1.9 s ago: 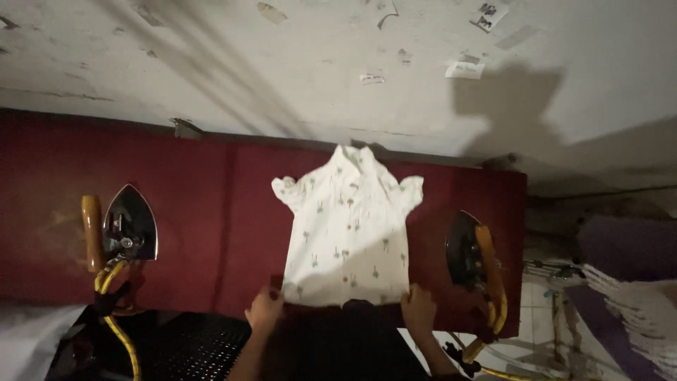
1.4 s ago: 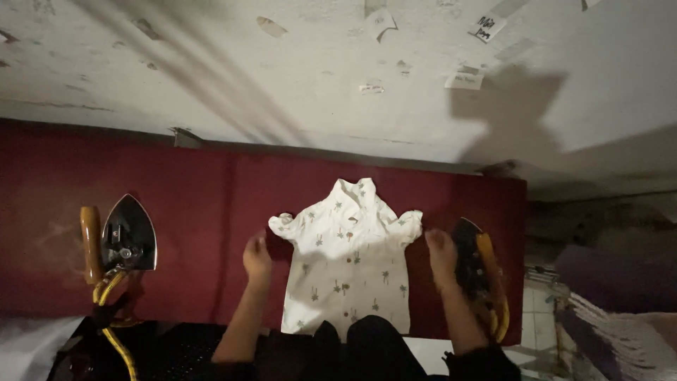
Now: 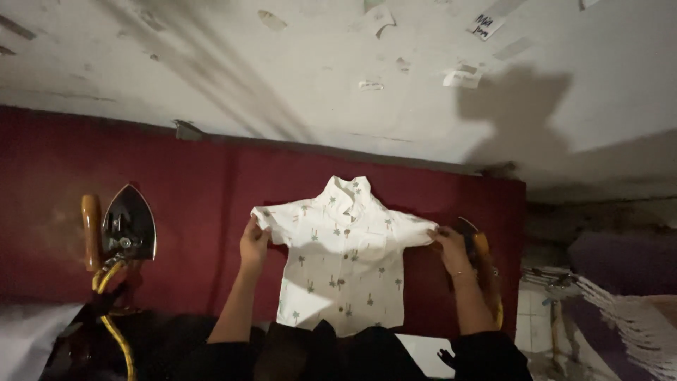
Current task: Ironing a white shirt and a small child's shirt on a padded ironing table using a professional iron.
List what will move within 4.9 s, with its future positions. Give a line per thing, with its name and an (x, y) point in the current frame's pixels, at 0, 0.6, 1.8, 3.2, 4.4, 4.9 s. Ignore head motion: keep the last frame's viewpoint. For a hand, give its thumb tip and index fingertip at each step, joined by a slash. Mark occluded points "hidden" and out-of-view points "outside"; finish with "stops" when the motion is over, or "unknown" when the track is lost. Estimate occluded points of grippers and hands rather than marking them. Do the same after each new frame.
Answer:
small white patterned shirt: (344, 257) (342, 256) (346, 249) (349, 255) (344, 250) (324, 251)
left hand: (268, 229)/(254, 215) (260, 225)/(257, 226) (286, 229)/(285, 226) (270, 223)/(266, 212) (262, 218)/(255, 211) (380, 242)/(371, 234)
right hand: (430, 229)/(435, 227) (431, 229)/(438, 214) (310, 231)/(313, 230) (277, 249)/(280, 240) (424, 243)/(432, 244) (377, 258)/(376, 241)

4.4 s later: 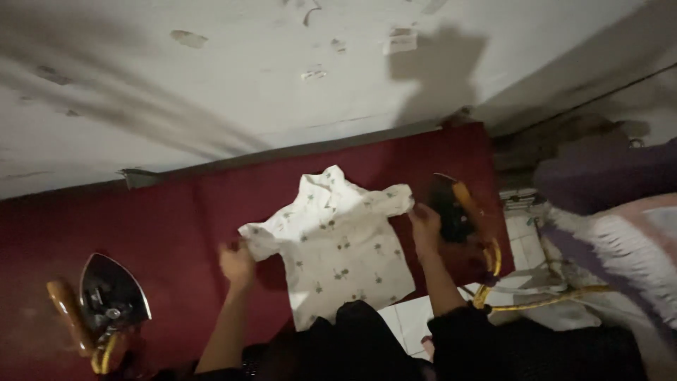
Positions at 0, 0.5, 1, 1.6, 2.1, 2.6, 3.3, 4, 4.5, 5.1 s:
small white patterned shirt: (338, 246) (329, 257) (339, 254) (338, 255) (339, 257) (337, 252) (339, 252) (343, 240) stops
steam iron with wooden handle: (455, 210) (455, 210) (455, 210) (455, 210) (455, 210) (455, 210) (455, 210) (452, 209) (430, 214) (385, 211)
left hand: (248, 244)/(239, 240) (369, 226)/(358, 221) (367, 226)/(362, 225) (389, 226)/(366, 208) (385, 235)/(367, 207) (362, 244)/(362, 219) (376, 241)/(365, 217) (342, 185)/(330, 191) (334, 182)/(320, 181) (315, 177)/(300, 172)
right hand: (409, 211)/(417, 210) (371, 242)/(364, 226) (376, 216)/(381, 208) (383, 219)/(389, 210) (403, 211)/(404, 206) (407, 210)/(408, 212) (405, 220)/(409, 194) (455, 210)/(473, 200) (440, 221)/(444, 204) (391, 211)/(392, 196)

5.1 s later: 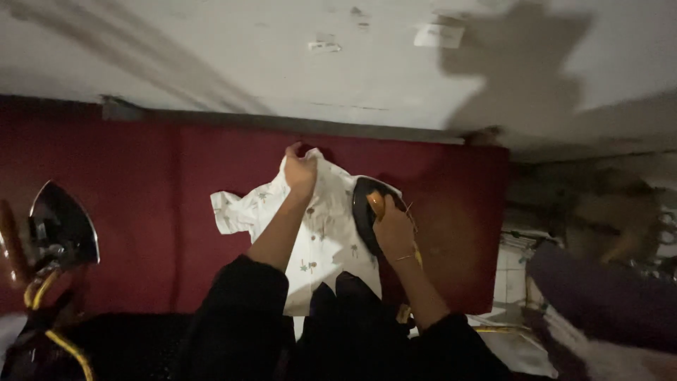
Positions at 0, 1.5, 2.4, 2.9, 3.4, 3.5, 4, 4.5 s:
small white patterned shirt: (323, 233) (297, 225) (311, 232) (306, 227) (306, 227) (306, 227) (306, 227) (307, 234)
steam iron with wooden handle: (378, 215) (350, 244) (272, 205) (244, 196) (230, 218) (216, 208) (298, 243) (364, 255)
left hand: (315, 157)/(301, 147) (232, 199)/(235, 201) (237, 221)/(229, 207) (210, 261)/(211, 252) (192, 313)/(198, 304) (198, 308)/(201, 300) (201, 294)/(202, 284) (276, 291)/(266, 288)
right hand: (383, 218)/(389, 202) (357, 245)/(366, 230) (271, 205)/(279, 184) (248, 197)/(250, 179) (226, 227)/(228, 204) (213, 220)/(213, 199) (300, 240)/(302, 230) (374, 252)/(384, 234)

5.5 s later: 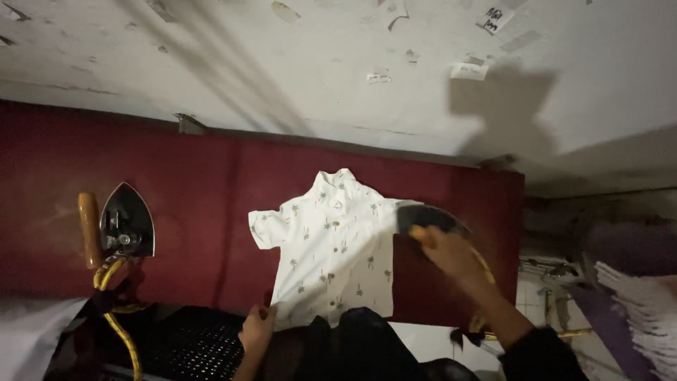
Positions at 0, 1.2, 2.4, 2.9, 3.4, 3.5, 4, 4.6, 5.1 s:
small white patterned shirt: (335, 247) (340, 243) (340, 253) (343, 253) (342, 261) (345, 257) (337, 255) (337, 255) (343, 263)
steam iron with wooden handle: (429, 224) (463, 258) (463, 250) (463, 250) (456, 260) (460, 259) (405, 253) (365, 213) (348, 227)
left hand: (275, 309)/(268, 316) (280, 307)/(273, 312) (293, 216)/(292, 205) (348, 238)/(352, 211) (335, 209)/(338, 186) (329, 202)/(326, 186) (318, 227)/(319, 214) (279, 234)/(278, 216) (278, 230)/(271, 231)
right hand: (428, 246)/(432, 238) (468, 259)/(490, 244) (408, 236)/(410, 233) (376, 230)/(369, 205) (459, 268)/(479, 252) (465, 263)/(482, 253) (414, 267)/(426, 250) (370, 210)/(376, 195) (356, 241)/(348, 226)

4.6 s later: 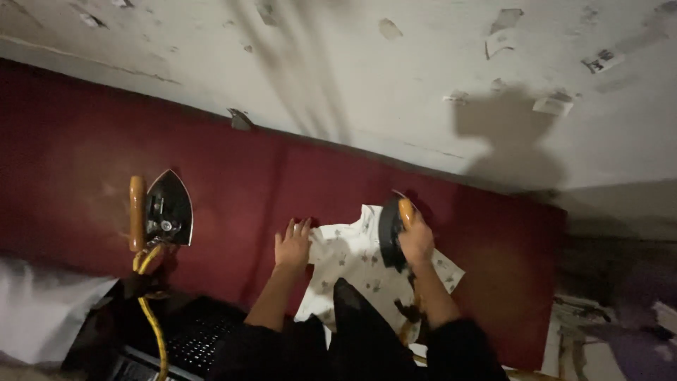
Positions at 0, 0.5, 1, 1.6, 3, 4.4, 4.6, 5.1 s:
small white patterned shirt: (362, 267) (368, 278) (367, 277) (372, 274) (432, 230) (367, 249) (373, 254) (373, 254)
steam iron with wooden handle: (399, 230) (381, 243) (385, 225) (502, 252) (501, 262) stops
left hand: (307, 240)/(307, 221) (307, 235)/(298, 235) (303, 239)/(297, 238) (314, 235)/(312, 228) (335, 177)/(331, 171) (312, 307)/(298, 306) (298, 279)/(285, 279) (318, 256)/(323, 238)
right hand: (404, 228)/(411, 212) (387, 257)/(380, 241) (387, 226)/(391, 209) (513, 261)/(522, 253) (379, 359)/(377, 339) (443, 314)/(446, 316) (484, 287)/(488, 280) (424, 280)/(431, 256)

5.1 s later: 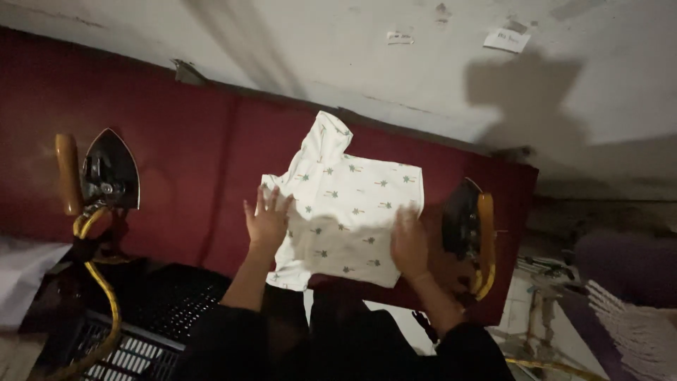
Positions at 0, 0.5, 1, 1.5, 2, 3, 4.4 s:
small white patterned shirt: (341, 217) (341, 217) (343, 214) (338, 212) (338, 212) (331, 213) (352, 206)
steam iron with wooden handle: (469, 220) (465, 213) (452, 225) (301, 234) (415, 238) (375, 200) (322, 180)
left hand: (285, 218)/(291, 199) (283, 239)/(254, 234) (288, 288)/(280, 294) (247, 289)/(244, 290) (247, 221)/(241, 223) (259, 228)/(254, 230) (295, 269)/(293, 269)
right hand: (393, 238)/(400, 214) (456, 240)/(486, 224) (457, 243)/(459, 236) (302, 249)/(295, 236) (421, 252)/(430, 248) (375, 209)/(376, 199) (324, 183)/(325, 168)

